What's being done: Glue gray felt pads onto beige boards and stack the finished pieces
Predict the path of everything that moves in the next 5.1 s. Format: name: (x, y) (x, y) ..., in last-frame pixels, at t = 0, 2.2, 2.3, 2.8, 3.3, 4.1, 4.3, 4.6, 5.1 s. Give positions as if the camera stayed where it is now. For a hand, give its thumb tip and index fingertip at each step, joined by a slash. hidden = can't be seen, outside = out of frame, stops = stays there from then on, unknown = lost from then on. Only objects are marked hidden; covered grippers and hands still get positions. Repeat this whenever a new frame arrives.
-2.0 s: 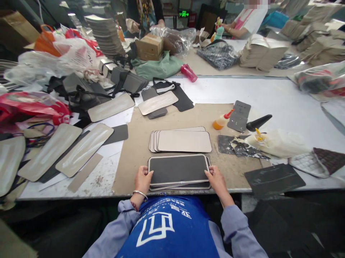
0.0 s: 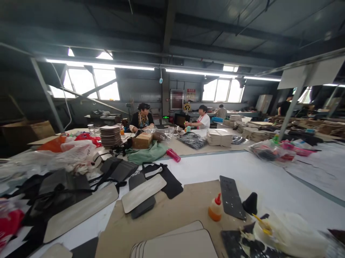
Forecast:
glue-coated beige board: (55, 253) (55, 253) (55, 253) (55, 253) outside outside outside outside outside

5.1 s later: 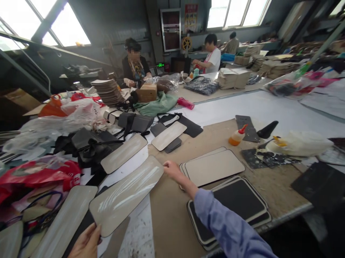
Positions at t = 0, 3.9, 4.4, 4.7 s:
glue-coated beige board: (127, 195) (206, 167) stops
left hand: (102, 224)/(97, 222) (234, 210)/(227, 201) unknown
right hand: (166, 169)/(163, 167) (229, 206)/(228, 196) unknown

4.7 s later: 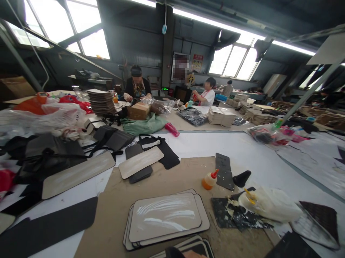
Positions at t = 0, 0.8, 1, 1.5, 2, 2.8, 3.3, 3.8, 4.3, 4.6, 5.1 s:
gray felt pad: outside (180, 251) (180, 247) (202, 241) (174, 249) (163, 242) (165, 214) (166, 214) (168, 214) (166, 214) (165, 215)

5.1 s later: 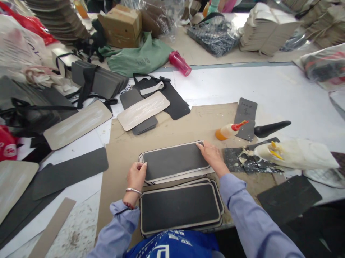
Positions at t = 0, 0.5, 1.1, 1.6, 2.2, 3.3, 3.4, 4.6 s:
glue-coated beige board: (175, 162) (176, 162) (175, 164) (168, 159) (180, 205) (172, 211) (163, 209) (180, 210)
gray felt pad: (175, 161) (176, 161) (176, 162) (168, 156) (179, 198) (171, 208) (163, 206) (179, 208)
left hand: (146, 164)/(145, 167) (145, 164)/(143, 165) (143, 164)/(142, 166) (134, 165)/(130, 166) (133, 201)/(128, 197) (134, 211)/(133, 209) (126, 212)/(124, 209) (147, 212)/(142, 211)
right hand: (198, 145)/(201, 146) (209, 151)/(209, 153) (205, 152)/(207, 155) (199, 142)/(202, 144) (217, 182)/(212, 173) (207, 200)/(206, 191) (200, 200)/(198, 191) (215, 199)/(215, 188)

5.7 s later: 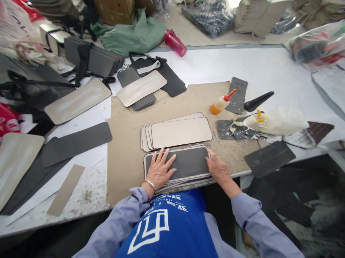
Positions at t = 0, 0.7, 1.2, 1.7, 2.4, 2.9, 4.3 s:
glue-coated beige board: (179, 164) (179, 164) (179, 164) (179, 164) (179, 164) (168, 161) (171, 160)
gray felt pad: (179, 163) (179, 163) (179, 163) (179, 163) (179, 163) (168, 161) (171, 160)
left hand: (173, 168)/(174, 156) (174, 167)/(176, 155) (186, 178)/(189, 163) (188, 181)/(189, 163) (187, 178)/(188, 163) (179, 170)/(186, 162) (184, 177)/(187, 163)
right hand: (208, 158)/(209, 150) (183, 161)/(184, 147) (211, 155)/(211, 158) (211, 155)/(211, 157) (204, 174)/(203, 180) (196, 165)/(198, 163) (229, 167)/(222, 172)

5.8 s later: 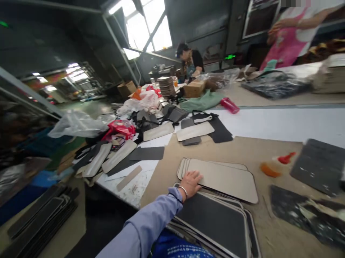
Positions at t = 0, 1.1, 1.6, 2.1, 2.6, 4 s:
glue-coated beige board: (195, 131) (191, 130) (178, 144) (156, 159) stops
gray felt pad: hidden hidden hidden hidden (121, 169) (155, 159)
left hand: (201, 188)/(202, 176) (178, 136)/(179, 138) (161, 151)/(161, 150) (130, 165)/(137, 169) (116, 165)/(125, 165) (139, 162)/(137, 165)

